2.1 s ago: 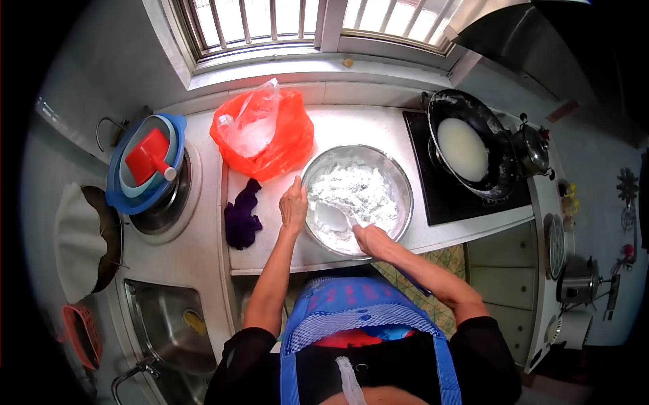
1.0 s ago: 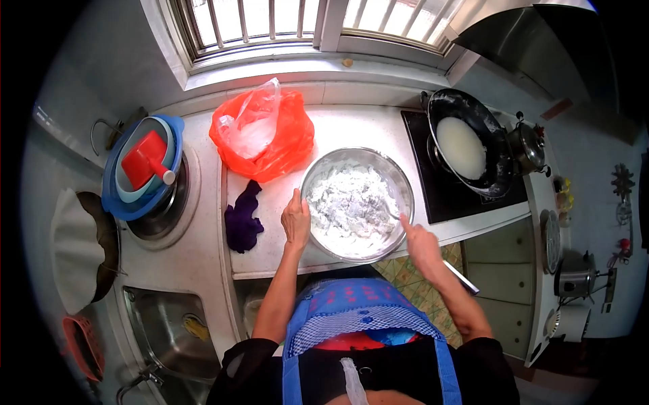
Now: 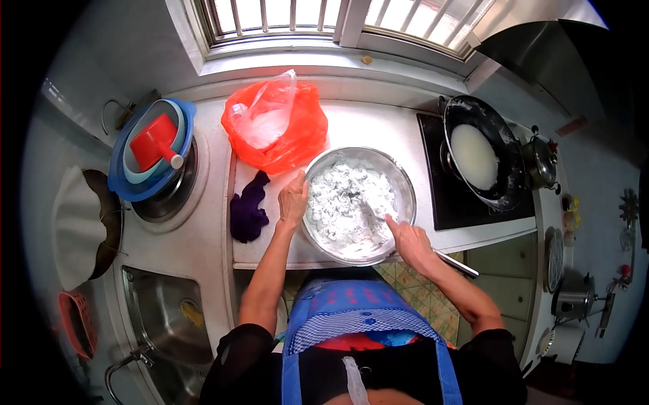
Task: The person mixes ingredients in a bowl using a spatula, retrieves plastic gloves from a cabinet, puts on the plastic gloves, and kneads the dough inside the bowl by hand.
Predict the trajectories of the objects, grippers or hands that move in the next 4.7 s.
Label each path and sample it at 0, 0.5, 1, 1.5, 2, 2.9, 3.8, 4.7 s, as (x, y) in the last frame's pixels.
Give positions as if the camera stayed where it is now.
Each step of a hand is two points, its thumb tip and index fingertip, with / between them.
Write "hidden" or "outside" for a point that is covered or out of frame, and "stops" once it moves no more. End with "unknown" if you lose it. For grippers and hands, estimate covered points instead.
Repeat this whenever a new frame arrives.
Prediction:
steel mixing bowl of flour dough: (358, 206) (357, 201) (358, 206) (353, 215) (347, 220) (349, 214) (347, 216) (336, 189)
long-handled metal spatula: (373, 217) (327, 204) (364, 235) (329, 202) (355, 242) (371, 202) (347, 234) (379, 205)
left hand: (305, 182)/(303, 173) (304, 179)/(302, 173) (304, 190)/(300, 180) (300, 192)/(295, 181) (302, 185)/(300, 176) (311, 172)/(311, 165) (319, 167)/(318, 159) (316, 241)/(311, 245)
right hand: (399, 235)/(390, 216) (343, 226)/(340, 215) (396, 257)/(380, 237) (347, 223)/(344, 211) (389, 250)/(376, 238) (395, 216)/(382, 206) (366, 239)/(362, 236) (397, 205)/(404, 204)

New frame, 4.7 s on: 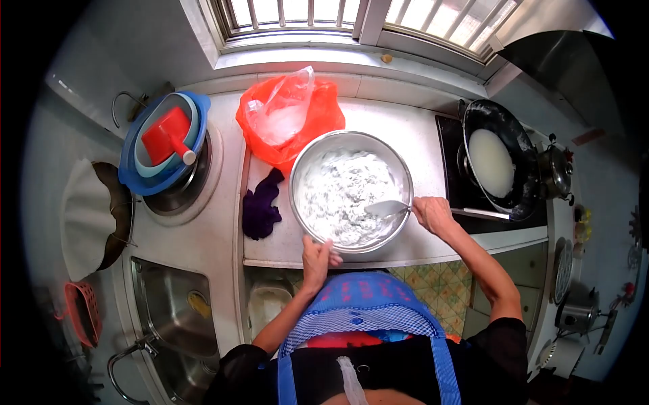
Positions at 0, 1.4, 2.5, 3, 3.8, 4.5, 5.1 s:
steel mixing bowl of flour dough: (351, 190) (357, 207) (358, 208) (361, 213) stops
long-handled metal spatula: (393, 209) (330, 206) (348, 193) (380, 218) (378, 207) (412, 210) (343, 201)
left hand: (328, 242)/(323, 245) (304, 185)/(300, 176) (306, 189)/(302, 179) (310, 188)/(304, 176) (312, 191)/(310, 177) (312, 194)/(311, 176) (317, 188)/(314, 173)
right hand: (412, 209)/(419, 209) (346, 224)/(346, 215) (369, 197)/(367, 192) (403, 242)/(394, 230) (395, 217)/(392, 211) (418, 229)/(419, 226) (361, 216)/(359, 208)

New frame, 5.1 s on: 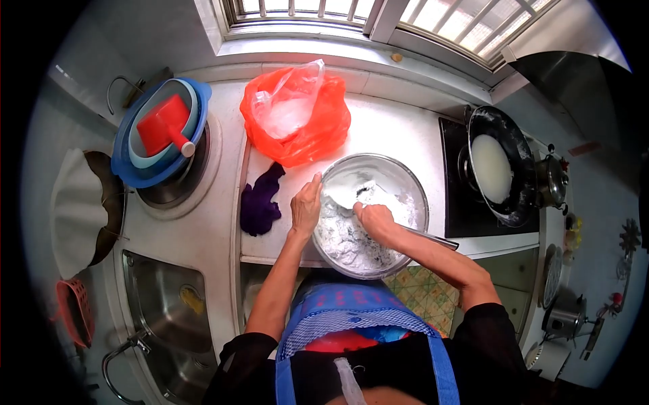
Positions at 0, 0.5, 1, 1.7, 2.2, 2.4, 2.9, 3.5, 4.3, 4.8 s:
steel mixing bowl of flour dough: (370, 215) (371, 217) (372, 216) (371, 217) (371, 216) (374, 217) (344, 232) (378, 223) (376, 217) (371, 217)
long-handled metal spatula: (346, 200) (363, 249) (342, 209) (371, 201) (365, 241) (373, 241) (347, 225) (356, 213) (372, 196) (404, 194)
left hand: (321, 186)/(319, 172) (320, 188)/(318, 176) (319, 189)/(317, 178) (322, 188)/(319, 176) (322, 186)/(319, 175) (322, 187)/(320, 175) (322, 187)/(321, 183) (330, 189)/(329, 179) (326, 188)/(323, 176) (318, 210)/(314, 198)
right hand: (364, 216)/(362, 208) (388, 265)/(382, 251) (362, 219)/(362, 218) (393, 214)/(391, 212) (388, 261)/(380, 244) (401, 255)/(394, 246) (378, 220)/(379, 216) (397, 214)/(398, 212) (388, 211)/(387, 204) (425, 212)/(426, 192)

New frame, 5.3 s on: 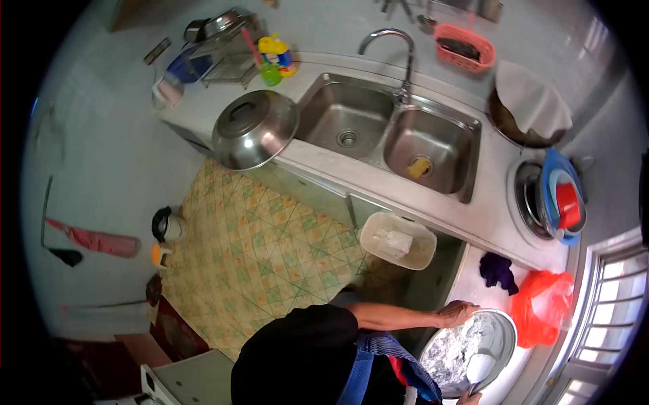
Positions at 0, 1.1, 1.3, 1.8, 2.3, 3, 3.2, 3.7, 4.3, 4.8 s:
steel mixing bowl of flour dough: (467, 352) (181, 137) (174, 123) (191, 105) (183, 117) (199, 99) stops
long-handled metal spatula: (479, 372) (201, 121) (190, 105) (210, 97) (191, 116) (212, 95) (213, 94) (184, 102) (211, 97) (194, 109)
left hand: (471, 316)/(476, 311) (160, 140)/(162, 136) (157, 131)/(158, 128) (178, 104)/(180, 102) (187, 110)/(192, 108) (193, 92)/(196, 90) (194, 92)/(196, 89) (200, 86)/(202, 79) stops
right hand: (468, 383)/(473, 390) (206, 125)/(213, 119) (194, 108)/(201, 103) (207, 104)/(214, 98) (176, 121)/(179, 119) (210, 102)/(213, 99) (210, 100)/(214, 97) (189, 101)/(187, 97) (209, 101)/(213, 98) (190, 114)/(194, 112)

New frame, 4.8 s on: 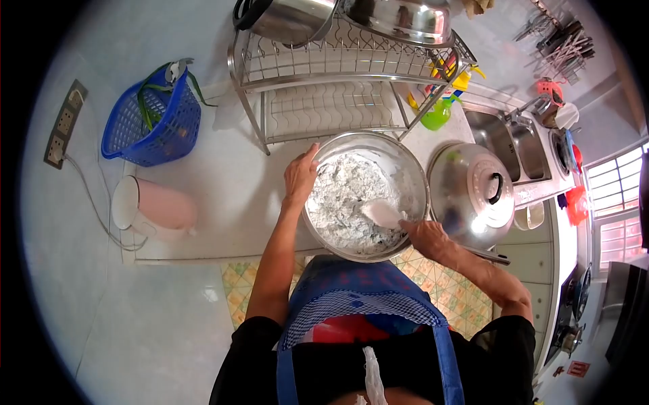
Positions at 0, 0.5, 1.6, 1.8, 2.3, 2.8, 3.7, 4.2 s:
long-handled metal spatula: (387, 217) (345, 200) (359, 227) (350, 201) (394, 200) (349, 171) (390, 169) (402, 206)
right hand: (411, 232)/(405, 221) (367, 204)/(362, 197) (391, 225)/(391, 223) (376, 203)/(378, 204) (421, 194)/(428, 190) (372, 173)/(377, 172) (409, 176)/(408, 172) (413, 216)/(417, 215)

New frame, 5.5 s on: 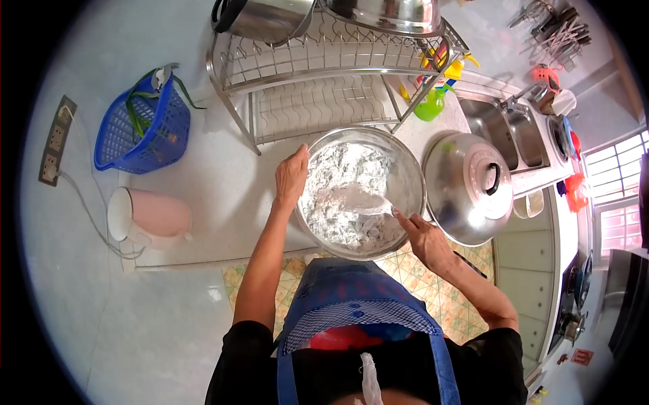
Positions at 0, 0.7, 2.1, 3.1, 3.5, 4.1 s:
long-handled metal spatula: (373, 206) (354, 197) (373, 201) (366, 180) stops
left hand: (306, 153)/(306, 146) (306, 155)/(305, 145) (308, 157)/(306, 148) (277, 166)/(285, 159) (370, 179)/(377, 164) (425, 208)/(415, 171)
right hand: (414, 234)/(397, 208) (383, 219)/(372, 195) (415, 229)/(400, 205) (394, 186)/(384, 180) (410, 186)/(417, 187) (388, 195)/(380, 183)

